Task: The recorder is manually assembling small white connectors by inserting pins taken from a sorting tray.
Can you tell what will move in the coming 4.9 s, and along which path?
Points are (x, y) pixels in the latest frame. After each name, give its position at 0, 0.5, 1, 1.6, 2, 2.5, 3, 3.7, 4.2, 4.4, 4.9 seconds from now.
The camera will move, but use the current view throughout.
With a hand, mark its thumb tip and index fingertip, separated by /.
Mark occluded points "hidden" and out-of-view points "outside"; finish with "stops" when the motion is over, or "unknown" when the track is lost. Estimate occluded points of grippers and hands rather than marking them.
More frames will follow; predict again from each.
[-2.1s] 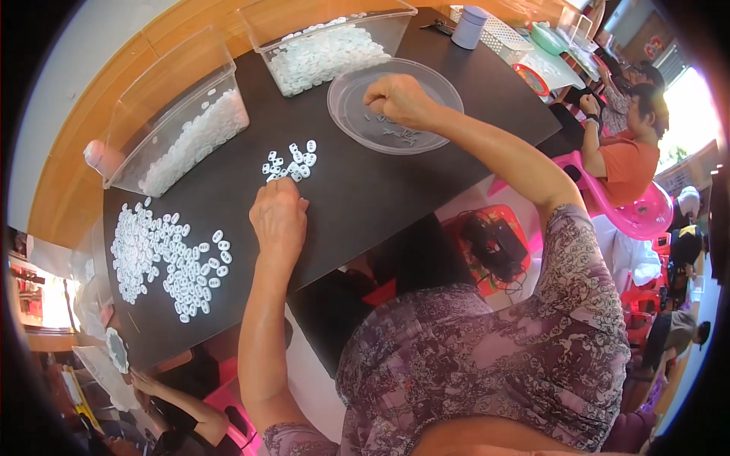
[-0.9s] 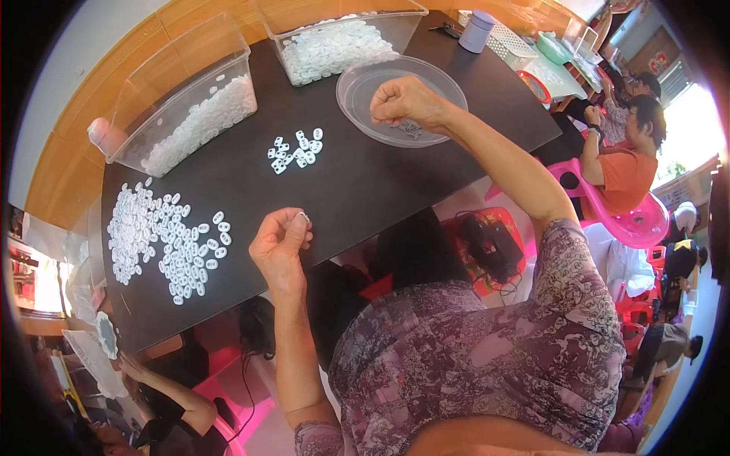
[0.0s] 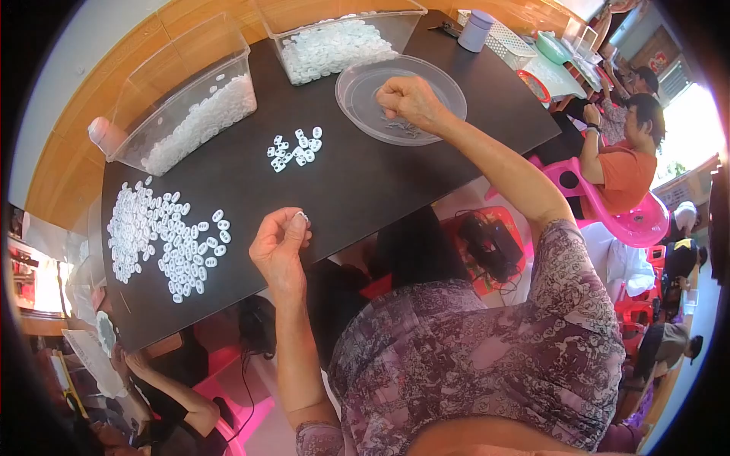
white connector insert: (302, 215) (303, 215) (305, 216) (298, 229) (298, 236) (297, 238) stops
small gray metal pin: hidden hidden hidden (309, 216) (302, 233) (299, 232) (300, 239) stops
left hand: (299, 214)/(299, 211) (300, 215)/(299, 212) (302, 215)/(302, 212) (295, 227)/(296, 223) (297, 235)/(298, 231) (293, 238)/(291, 229) (297, 240)/(296, 236) stops
right hand: (384, 100)/(385, 106) (389, 114)/(382, 113) (380, 116)/(381, 114) (321, 213)/(314, 208) (308, 231)/(306, 224) (309, 235)/(305, 225) (307, 239)/(303, 230) stops

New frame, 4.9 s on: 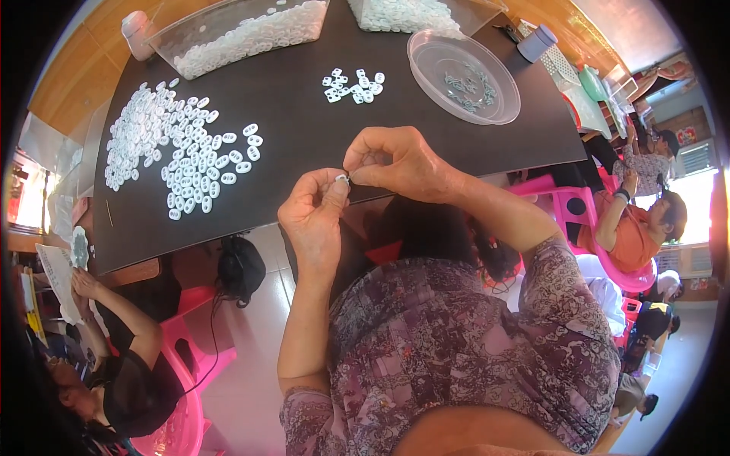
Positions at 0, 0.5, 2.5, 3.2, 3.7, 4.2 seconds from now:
white connector insert: (342, 179) (341, 180) hidden (336, 163) (328, 164) (328, 170)
small gray metal pin: (349, 178) (348, 177) hidden (345, 159) (335, 158) (335, 164)
white oval connector shell: (367, 96) (367, 96) (367, 96) (379, 104) (348, 143) (352, 152)
right hand: (357, 178)/(354, 169) (354, 180)/(353, 170) (390, 103)/(383, 103) (381, 110)/(386, 104) (356, 145)/(345, 136) (351, 140)/(348, 155)

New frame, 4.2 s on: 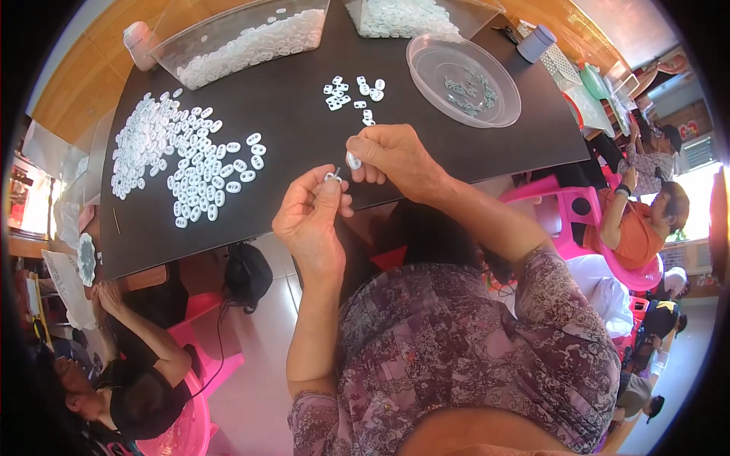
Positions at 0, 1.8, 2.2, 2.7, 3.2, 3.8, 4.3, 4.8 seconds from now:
white connector insert: (331, 178) (333, 184) (329, 184) (330, 186) (332, 185) (336, 184) (343, 187) (340, 199)
white oval connector shell: (352, 160) (338, 173) (333, 172) (327, 180) (326, 181) (334, 177) (355, 176) (351, 191)
left hand: (331, 176)/(330, 167) (335, 184)/(328, 172) (331, 184)/(326, 171) (331, 186)/(328, 177) (335, 184)/(325, 167) (325, 177)/(322, 167) (331, 183)/(330, 171) (324, 199)/(326, 186)
right hand: (353, 148)/(350, 162) (350, 169)/(342, 167) (346, 167)/(341, 167) (346, 174)/(337, 169) (346, 180)/(338, 174) (343, 192)/(334, 166) (350, 193)/(343, 170) (345, 206)/(339, 184)

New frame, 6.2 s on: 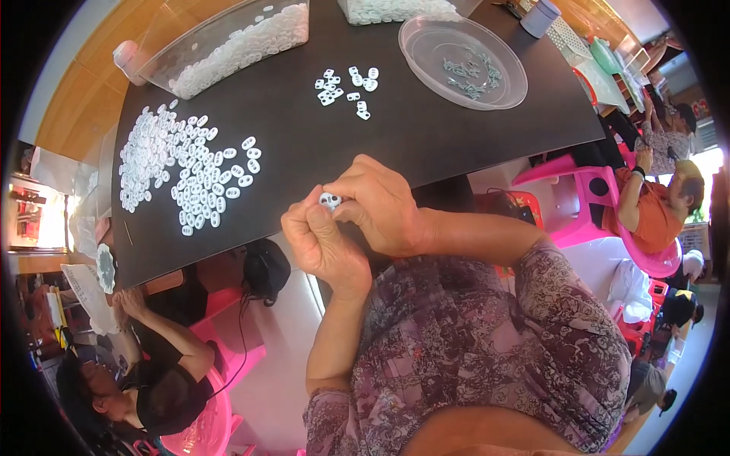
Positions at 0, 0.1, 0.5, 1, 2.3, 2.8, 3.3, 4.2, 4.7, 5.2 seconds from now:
white connector insert: (333, 204) (337, 204) (342, 191) hidden hidden hidden hidden hidden hidden hidden
white oval connector shell: (330, 201) (333, 201) (341, 188) (414, 107) hidden hidden hidden hidden hidden hidden
white connector insert: (364, 114) (364, 114) (364, 114) (364, 114) hidden (361, 144) (362, 153) (364, 170) (373, 170) (369, 179)
left hand: (313, 210)/(321, 202) (315, 210)/(323, 204) (323, 189)/(333, 189) (358, 145)/(358, 126) (355, 146)/(360, 138) (358, 144)/(353, 144) (362, 155)/(359, 150) (355, 167)/(356, 164) (370, 167)/(371, 165) (371, 177)/(366, 166)
right hand: (335, 208)/(334, 191) (337, 208)/(338, 192) (344, 193)/(349, 179) (419, 109)/(417, 98) (454, 63)/(449, 59) (408, 63)/(406, 62) (410, 59)/(411, 59) (428, 62)/(426, 59) (437, 105)/(430, 101) (386, 174)/(381, 171)

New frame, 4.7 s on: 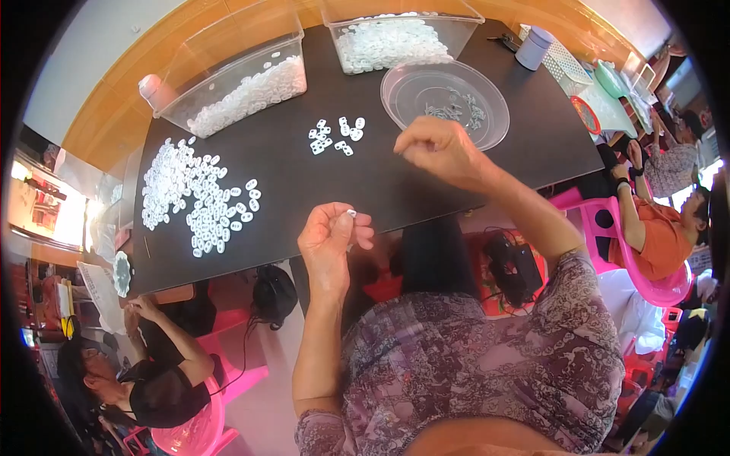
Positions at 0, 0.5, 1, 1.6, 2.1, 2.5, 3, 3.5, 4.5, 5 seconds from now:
white connector insert: (350, 213) (346, 221) (338, 226) (334, 235) (335, 229) (326, 213) (325, 215) (325, 215) (322, 222) (324, 230)
small gray metal pin: hidden hidden (346, 225) (340, 231) (340, 226) (333, 210) (332, 213) (332, 213) (330, 220) (331, 225)
white oval connector shell: (356, 135) (356, 135) (356, 135) (356, 135) (356, 135) (358, 134) (368, 146) (372, 151) (347, 207) (338, 214)
left hand: (348, 210)/(351, 208) (348, 220)/(345, 209) (337, 226)/(339, 220) (332, 233)/(336, 229) (335, 228)/(337, 226) (325, 212)/(328, 209) (325, 213)/(327, 210) (323, 215)/(326, 210) (321, 223)/(321, 213) (324, 231)/(323, 221)
right hand: (411, 152)/(404, 149) (361, 217)/(355, 214) (354, 222)/(349, 210) (345, 230)/(342, 218) (343, 226)/(341, 218) (367, 149)/(362, 143) (380, 146)/(374, 145) (372, 157)/(369, 148) (349, 204)/(345, 200) (342, 215)/(339, 210)

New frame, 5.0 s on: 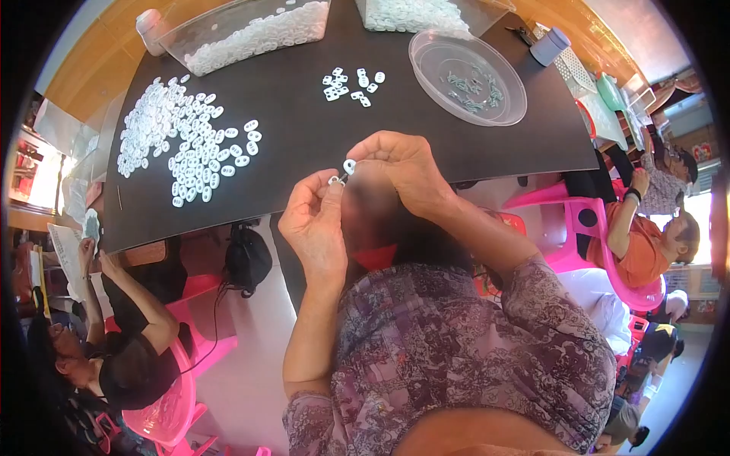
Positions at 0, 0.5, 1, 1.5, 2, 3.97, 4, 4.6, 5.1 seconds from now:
white connector insert: (334, 181) (335, 183) (337, 183) (339, 183) (339, 186) (339, 203) (339, 203) (337, 211) (336, 204)
white oval connector shell: (349, 166) (348, 171) (343, 176) (342, 177) (343, 182) (337, 196) stops
left hand: (335, 182)/(335, 172) (336, 183)/(338, 175) (341, 183)/(337, 172) (343, 184)/(338, 169) (338, 183)/(331, 170) (322, 196)/(327, 191) (322, 196)/(327, 190) (321, 212)/(325, 196) (320, 207)/(326, 200)
right hand: (358, 166)/(353, 161) (356, 169)/(352, 162) (355, 180)/(347, 169) (355, 183)/(348, 171) (356, 191)/(348, 172) (342, 210)/(340, 187) (342, 211)/(341, 188) (336, 216)/(342, 196) (335, 208)/(341, 193)

